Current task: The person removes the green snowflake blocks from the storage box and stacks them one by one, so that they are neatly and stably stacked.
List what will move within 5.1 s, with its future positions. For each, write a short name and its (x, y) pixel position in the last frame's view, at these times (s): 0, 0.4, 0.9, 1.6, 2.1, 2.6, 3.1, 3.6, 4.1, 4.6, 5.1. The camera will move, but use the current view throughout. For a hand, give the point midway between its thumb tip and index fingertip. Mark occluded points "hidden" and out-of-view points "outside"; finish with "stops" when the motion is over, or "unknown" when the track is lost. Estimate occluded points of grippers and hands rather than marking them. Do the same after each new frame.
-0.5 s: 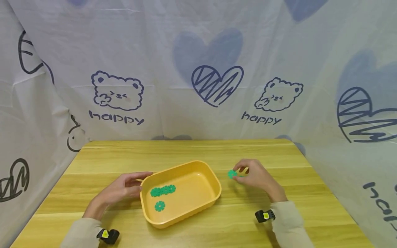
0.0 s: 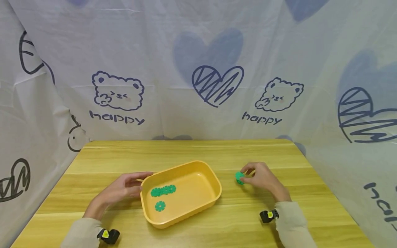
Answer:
right hand: (236, 174) (238, 176) (238, 176) (238, 176) (237, 177) (238, 175) (222, 170) (186, 182) (169, 193) (161, 200) (163, 200)

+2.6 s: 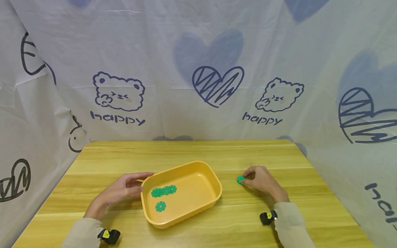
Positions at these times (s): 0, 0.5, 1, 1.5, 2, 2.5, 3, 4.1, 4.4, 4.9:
green snowflake block: (161, 207) (161, 207) (161, 207) (161, 207) (160, 206) (164, 205) (169, 203) (207, 179) (216, 177) (227, 175)
right hand: (238, 176) (223, 170) (186, 182) (170, 193) (161, 201) (164, 201) (168, 199) (204, 178) (213, 176) (224, 174)

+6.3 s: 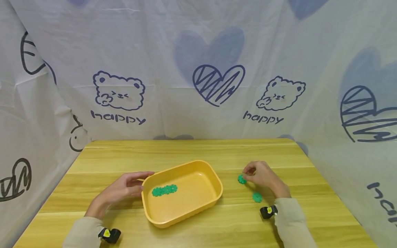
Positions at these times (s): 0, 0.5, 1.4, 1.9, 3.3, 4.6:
green snowflake block: (257, 197) (257, 197) (263, 208) (261, 207) (243, 179) (242, 178)
right hand: (240, 173) (251, 180) (260, 204) (257, 204) (242, 177) (240, 176)

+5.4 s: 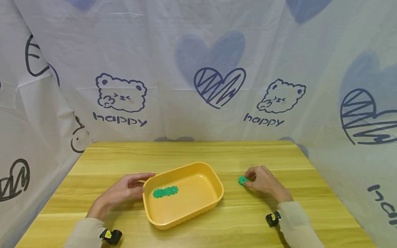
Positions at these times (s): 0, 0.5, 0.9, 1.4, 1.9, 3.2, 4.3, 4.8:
green snowflake block: (174, 190) (174, 190) (174, 190) (174, 190) (174, 190) (173, 194) (185, 189) (199, 184)
green snowflake block: (167, 192) (167, 192) (167, 192) (167, 192) (167, 192) (168, 196) (177, 192) (177, 192)
right hand: (240, 178) (240, 178) (240, 178) (223, 170) (197, 174) (170, 192) (184, 188) (196, 183)

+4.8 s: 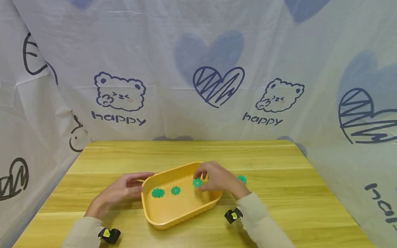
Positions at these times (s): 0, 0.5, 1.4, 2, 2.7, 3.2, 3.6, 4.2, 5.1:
green snowflake block: (197, 183) (215, 176) (239, 175) (242, 178) stops
right hand: (195, 182) (212, 175) (234, 173) (237, 176) (237, 177) (237, 177) (237, 178) (237, 177) (203, 173)

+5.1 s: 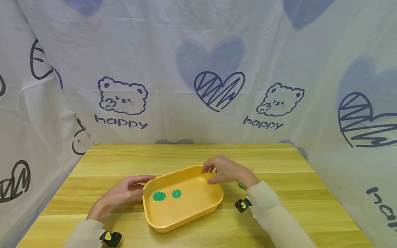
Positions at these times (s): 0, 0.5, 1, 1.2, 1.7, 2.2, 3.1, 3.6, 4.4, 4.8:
green snowflake block: (177, 194) (177, 194) (177, 194) (176, 194) (176, 194) (178, 197) (179, 199) (178, 197) (190, 184) (205, 177)
right hand: (204, 176) (184, 180) (175, 188) (175, 189) (177, 189) (179, 189) (181, 191) (182, 189) (193, 181) (208, 174)

